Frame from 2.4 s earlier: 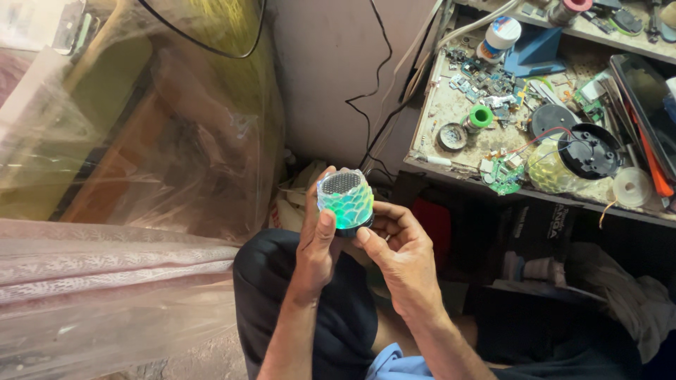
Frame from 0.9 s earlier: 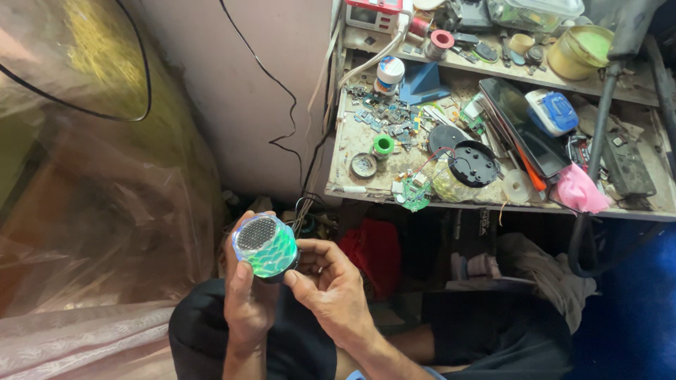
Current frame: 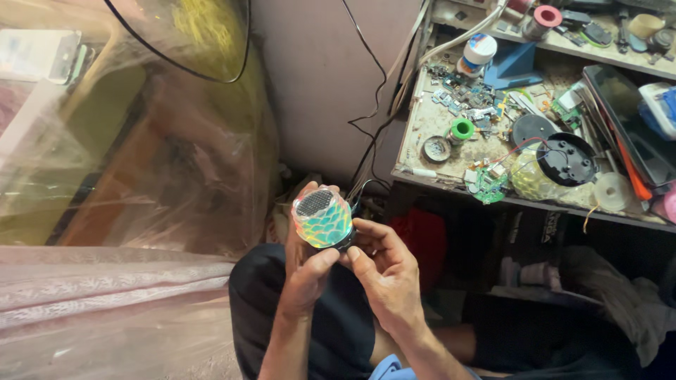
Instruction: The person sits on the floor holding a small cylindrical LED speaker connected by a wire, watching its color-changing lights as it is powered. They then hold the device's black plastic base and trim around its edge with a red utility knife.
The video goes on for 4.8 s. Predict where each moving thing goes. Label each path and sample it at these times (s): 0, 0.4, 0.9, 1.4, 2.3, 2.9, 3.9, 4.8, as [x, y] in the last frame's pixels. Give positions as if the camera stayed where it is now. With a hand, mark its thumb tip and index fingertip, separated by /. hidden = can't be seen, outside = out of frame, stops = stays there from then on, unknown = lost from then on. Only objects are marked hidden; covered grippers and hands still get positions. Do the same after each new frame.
small cylindrical LED speaker: [323, 220] [319, 221] [319, 220] [320, 217] [315, 215] [311, 216] [316, 214] [308, 226]
left hand: [327, 250]/[313, 186] [333, 253]/[312, 187] [334, 251]/[307, 187] [334, 249]/[297, 183] [319, 250]/[293, 180] [312, 253]/[296, 179] [313, 244]/[302, 180] [299, 249]/[302, 188]
right hand: [351, 251]/[354, 222] [348, 255]/[352, 225] [346, 256]/[349, 226] [351, 252]/[352, 223] [349, 252]/[347, 223] [345, 254]/[343, 226] [351, 247]/[350, 223] [348, 242]/[344, 235]

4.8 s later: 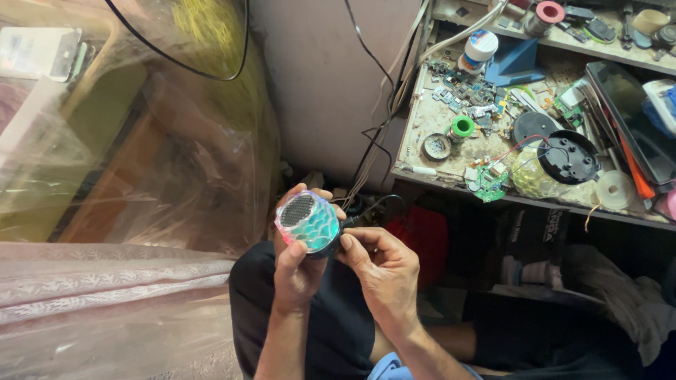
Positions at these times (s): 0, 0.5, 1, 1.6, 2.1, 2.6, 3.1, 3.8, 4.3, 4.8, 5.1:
right hand: [348, 240]/[344, 232] [344, 242]/[342, 232] [338, 249]/[340, 233] stops

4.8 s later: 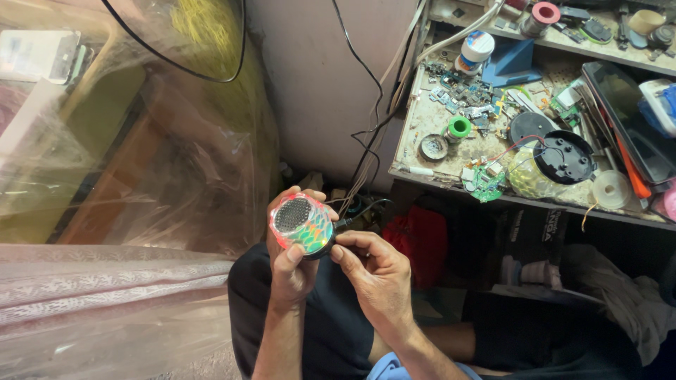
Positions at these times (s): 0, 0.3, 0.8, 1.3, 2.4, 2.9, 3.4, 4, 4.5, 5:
small cylindrical LED speaker: [302, 225] [302, 225] [316, 216] [330, 205] [339, 200] [297, 209] [291, 209] [302, 218] [303, 220] [305, 224]
left hand: [298, 250]/[295, 187] [298, 250]/[295, 187] [337, 234]/[297, 189] [336, 232]/[302, 184] [344, 231]/[308, 188] [292, 231]/[288, 182] [277, 229]/[282, 183] [278, 237]/[292, 185] [277, 238]/[298, 189] [276, 241]/[302, 191]
right hand: [336, 252]/[337, 238] [336, 252]/[338, 238] [351, 237]/[344, 224] [347, 231]/[343, 203] [366, 212]/[344, 210] [333, 241]/[325, 218] [341, 238]/[340, 228] [329, 247]/[332, 226] [329, 248]/[335, 233] [330, 252]/[338, 237]

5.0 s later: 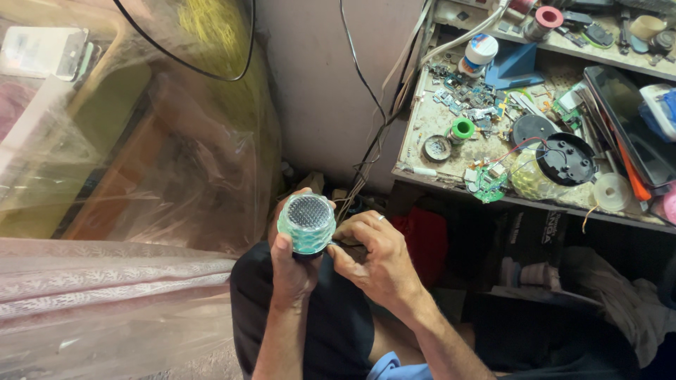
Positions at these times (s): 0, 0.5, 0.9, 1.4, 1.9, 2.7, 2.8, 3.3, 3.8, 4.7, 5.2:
small cylindrical LED speaker: [307, 224] [306, 226] [272, 218] [298, 210] [307, 214] [322, 221] [321, 221] [321, 220] [321, 223] [319, 228] [334, 220]
thin black charging cable: [383, 116] [367, 118] [360, 117] [340, 102] [357, 77] stops
left hand: [279, 240]/[304, 191] [275, 238]/[307, 195] [232, 226]/[277, 188] [274, 218]/[289, 183] [300, 231]/[294, 184] [319, 243]/[307, 187] [318, 243]/[304, 186] [315, 242]/[303, 188] [309, 245]/[300, 189] [308, 252]/[298, 191] [325, 246]/[319, 186]
right hand: [331, 251]/[340, 237] [331, 255]/[334, 243] [347, 250]/[350, 239] [342, 241]/[346, 225] [338, 239]/[341, 228] [361, 243]/[354, 234] [358, 241]/[352, 234] [348, 253]/[351, 233] [338, 260]/[350, 232] [334, 266]/[350, 238] [349, 257]/[367, 230]

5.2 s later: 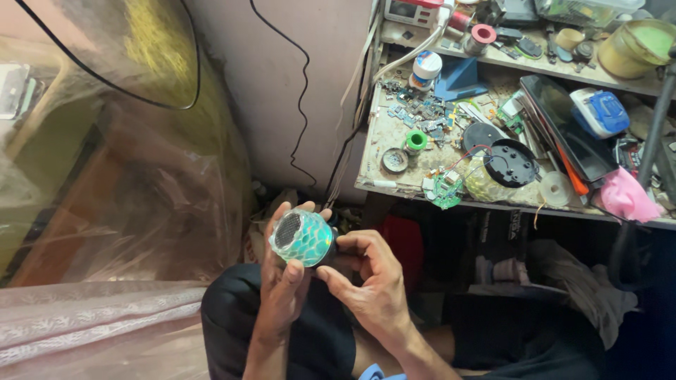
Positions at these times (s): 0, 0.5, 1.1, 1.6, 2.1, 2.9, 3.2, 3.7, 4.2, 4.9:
small cylindrical LED speaker: [303, 237] [305, 241] [305, 243] [306, 244] [306, 244] [312, 244] [307, 242] [314, 246] [294, 234] [288, 240]
left hand: [294, 265]/[287, 204] [295, 271]/[288, 208] [305, 276]/[287, 211] [313, 277]/[289, 213] [314, 275]/[292, 212] [325, 275]/[299, 214] [318, 271]/[291, 212] [330, 274]/[294, 218] [284, 255]/[277, 201] [302, 269]/[282, 208]
right hand: [322, 273]/[337, 244] [340, 259]/[340, 244] [341, 257]/[342, 239] [342, 256]/[343, 238] [343, 257]/[342, 239] [344, 256]/[342, 242] [349, 252]/[344, 240] [348, 248]/[345, 253] [373, 259]/[375, 257] [378, 268]/[372, 263]

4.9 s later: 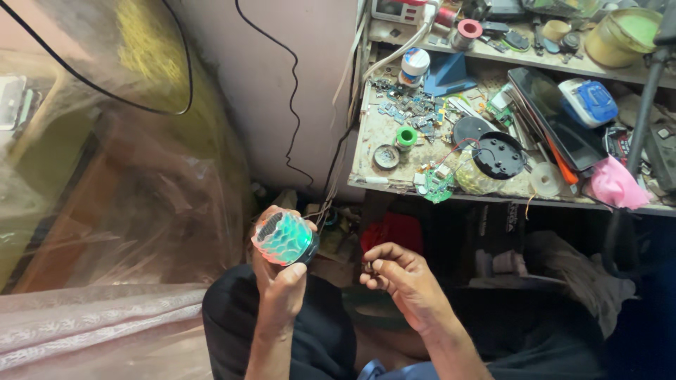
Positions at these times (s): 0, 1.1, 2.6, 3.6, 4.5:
small cylindrical LED speaker: [285, 239] [313, 230] [332, 268] [332, 213] [386, 93]
left hand: [299, 266]/[278, 207] [324, 269]/[298, 191] [343, 298]/[332, 222] [361, 245]/[318, 162] [402, 120]/[384, 52]
right hand: [376, 263]/[370, 259] [434, 292]/[422, 282] [369, 290]/[366, 271] [430, 305]/[420, 305] [492, 322]/[484, 307]

